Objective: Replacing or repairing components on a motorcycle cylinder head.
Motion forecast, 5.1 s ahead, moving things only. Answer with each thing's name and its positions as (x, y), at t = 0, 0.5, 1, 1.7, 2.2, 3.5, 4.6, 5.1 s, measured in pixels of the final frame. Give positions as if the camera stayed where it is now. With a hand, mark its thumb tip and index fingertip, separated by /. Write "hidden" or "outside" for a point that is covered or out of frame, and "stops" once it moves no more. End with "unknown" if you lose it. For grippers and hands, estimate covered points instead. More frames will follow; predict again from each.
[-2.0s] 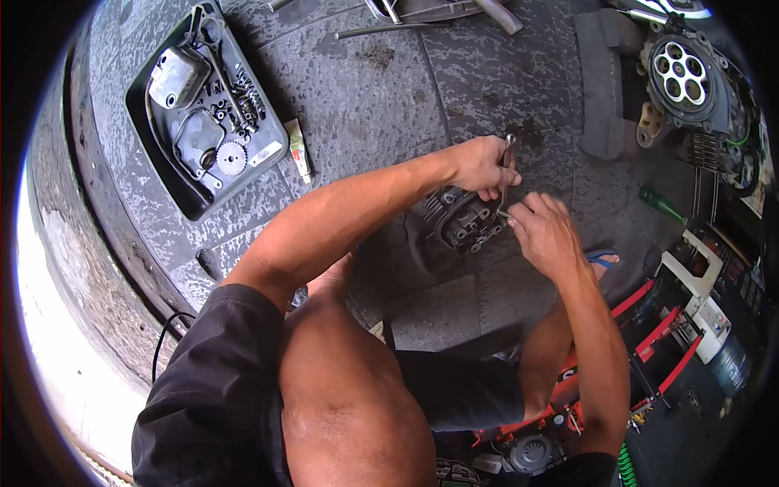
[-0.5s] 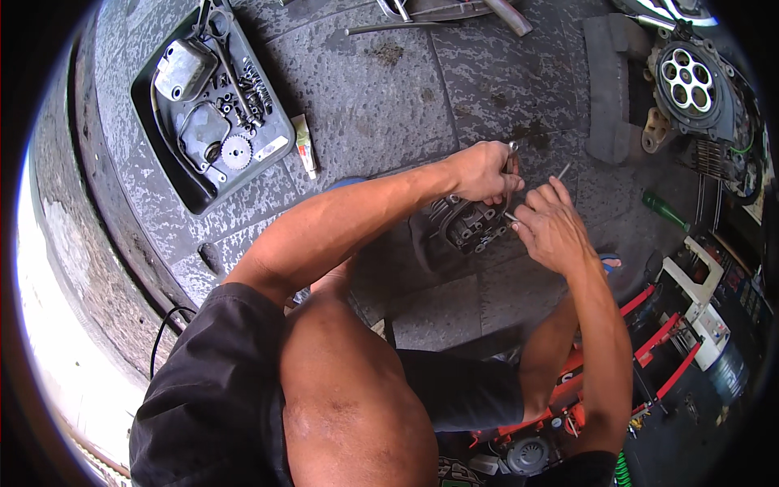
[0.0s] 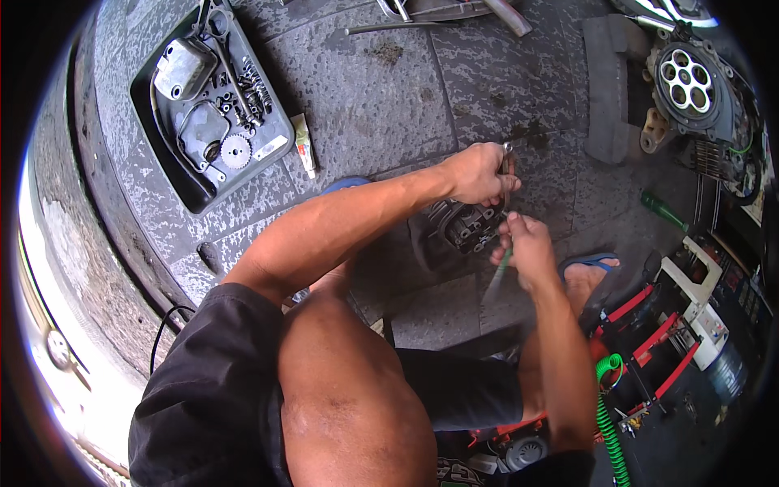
metal ring wrench: (508, 177) (505, 175) (505, 175) (506, 175) (489, 149) (510, 173) (505, 174) (504, 175)
green L-shaped hex key: (503, 263) (514, 222) (534, 199) (529, 221) (522, 219) (520, 227) (536, 190) (512, 222)
left hand: (521, 180)/(504, 182) (518, 178)/(501, 180) (519, 178)/(502, 183) (520, 177)/(504, 182) (506, 145)/(489, 149) (525, 176)/(509, 175) (519, 174)/(499, 177) (518, 173)/(497, 175)
right hand: (508, 211)/(502, 228) (516, 218)/(514, 224) (515, 217)/(521, 212) (515, 215)/(516, 207) (505, 212)/(504, 206) (525, 222)/(518, 225) (521, 218)/(520, 213) (509, 221)/(512, 226)

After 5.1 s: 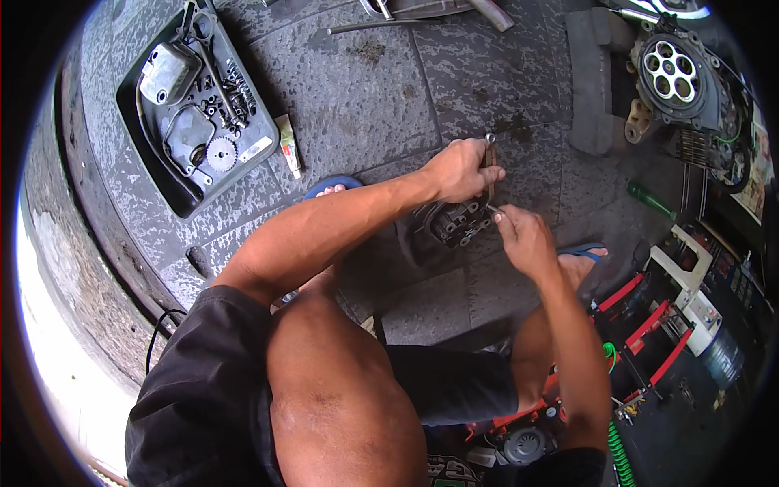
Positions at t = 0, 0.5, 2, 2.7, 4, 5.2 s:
green L-shaped hex key: (502, 215) (507, 244) (505, 215) (480, 252) (516, 242) (506, 218)
left hand: (506, 168)/(486, 170) (505, 170)/(488, 171) (510, 166)/(492, 171) (509, 165)/(492, 168) (505, 149)/(486, 159) (513, 168)/(494, 172)
right hand: (498, 215)/(501, 219) (509, 217)/(499, 221) (508, 216)/(508, 210) (495, 202)/(487, 216) (520, 206)/(507, 211) (508, 212)/(502, 214)

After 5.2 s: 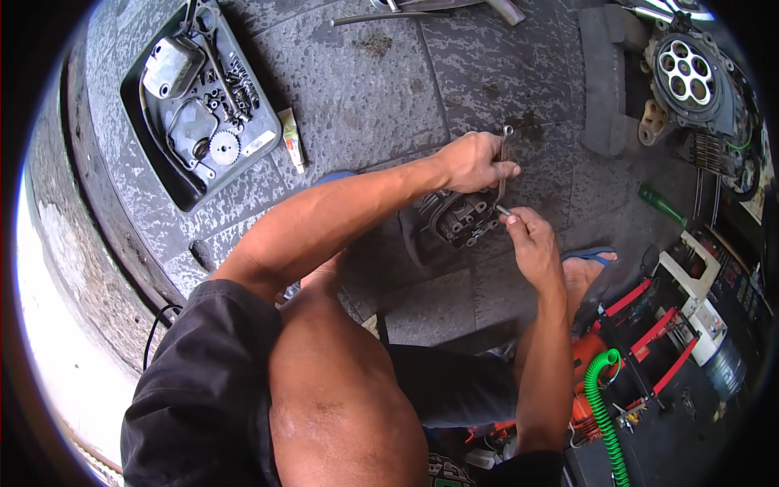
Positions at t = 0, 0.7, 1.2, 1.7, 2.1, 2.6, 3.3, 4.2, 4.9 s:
metal ring wrench: (504, 164) (504, 163) (505, 164) (504, 164) (505, 165) (506, 163) (504, 142) (503, 163) (499, 167)
green L-shaped hex key: (511, 218) (535, 196) (507, 215) (481, 250) (512, 217) (510, 213) (520, 223) (526, 233) (514, 221)
left hand: (519, 166)/(500, 169) (518, 164)/(494, 170) (517, 164)/(495, 169) (519, 164)/(497, 168) (518, 164)/(496, 169) (519, 163)/(498, 167) (520, 128)/(496, 145) (523, 154)/(497, 165) (515, 165)/(495, 172)
right hand: (514, 211)/(507, 213) (515, 214)/(514, 209) (510, 213)/(514, 214) (515, 210)/(497, 214) (514, 213)/(512, 210) (511, 212)/(512, 208) (501, 211)/(501, 203) (533, 212)/(518, 220) (514, 216)/(509, 213)

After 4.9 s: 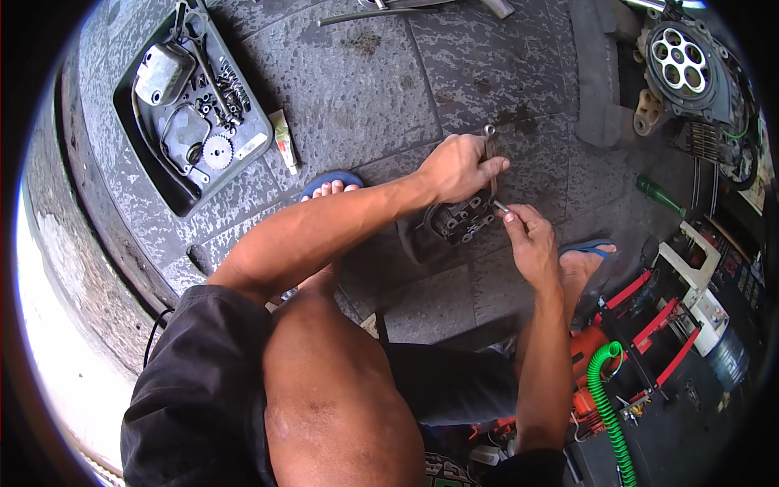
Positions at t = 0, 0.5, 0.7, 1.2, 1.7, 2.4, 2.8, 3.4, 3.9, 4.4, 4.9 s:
metal ring wrench: (492, 162) (492, 161) (492, 162) (484, 165) (462, 202) (445, 230) (443, 227) (439, 222) (442, 219) (439, 215) (438, 207)
green L-shaped hex key: (509, 215) (526, 203) (530, 195) (507, 213) (508, 253) (520, 220) (513, 235) (506, 219) (507, 216) (507, 214) (509, 266)
left hand: (508, 160)/(488, 167) (506, 158)/(487, 166) (506, 158)/(487, 167) (500, 159)/(482, 171) (478, 195)/(478, 209) (461, 221)/(448, 238) (458, 218)/(447, 236) (454, 212)/(443, 228) (456, 207)/(446, 223) (454, 204)/(444, 222) (449, 191)/(435, 212)
right hand: (509, 210)/(504, 208) (509, 213)/(506, 204) (511, 212)/(507, 203) (505, 207)/(502, 202) (514, 207)/(510, 209) (500, 204)/(504, 195) (499, 199)/(499, 196) (493, 198)/(499, 198) (493, 199)/(498, 195) (492, 198)/(499, 195) (516, 211)/(518, 208)

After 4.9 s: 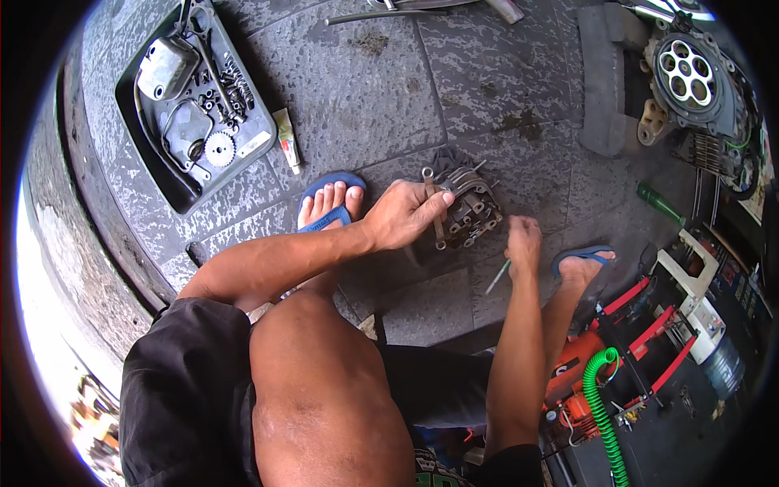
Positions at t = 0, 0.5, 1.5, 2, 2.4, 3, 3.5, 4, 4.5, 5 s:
metal ring wrench: (435, 208) (427, 184) (430, 181) (428, 183) (431, 184) (432, 186) (423, 188) (423, 186) (418, 185) (417, 184)
green L-shaped hex key: (505, 267) (508, 224) (502, 223) (487, 251) (507, 235) (532, 215) (517, 227) (506, 221) (501, 216) (496, 213)
left hand: (446, 192)/(432, 213) (443, 179)/(426, 199) (458, 185)/(436, 189) (459, 211)/(428, 182) (453, 218)/(432, 184) (455, 219)/(428, 186) (450, 218)/(422, 187) (451, 218)/(425, 187) (435, 194)/(420, 186) (434, 192)/(420, 185)
right hand: (512, 212)/(515, 208) (506, 221)/(504, 213) (494, 211)/(498, 198) (457, 286)/(491, 266) (421, 225)/(438, 197) (557, 192)/(551, 193) (528, 227)/(536, 216) (497, 218)/(502, 207) (498, 213)/(501, 203) (491, 208)/(495, 207)

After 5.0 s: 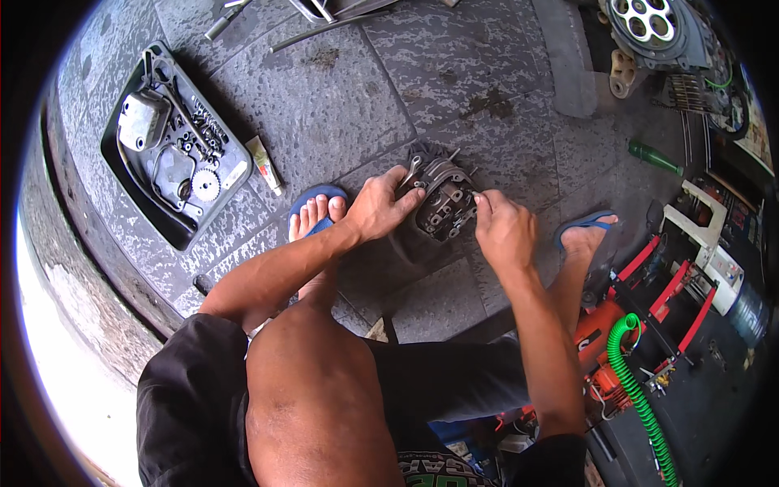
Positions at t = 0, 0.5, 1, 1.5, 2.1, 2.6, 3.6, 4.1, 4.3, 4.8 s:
green L-shaped hex key: (486, 200) (501, 215) (494, 224) (495, 223) (499, 227) (500, 226) (498, 224) (502, 234) (495, 234) (495, 229)

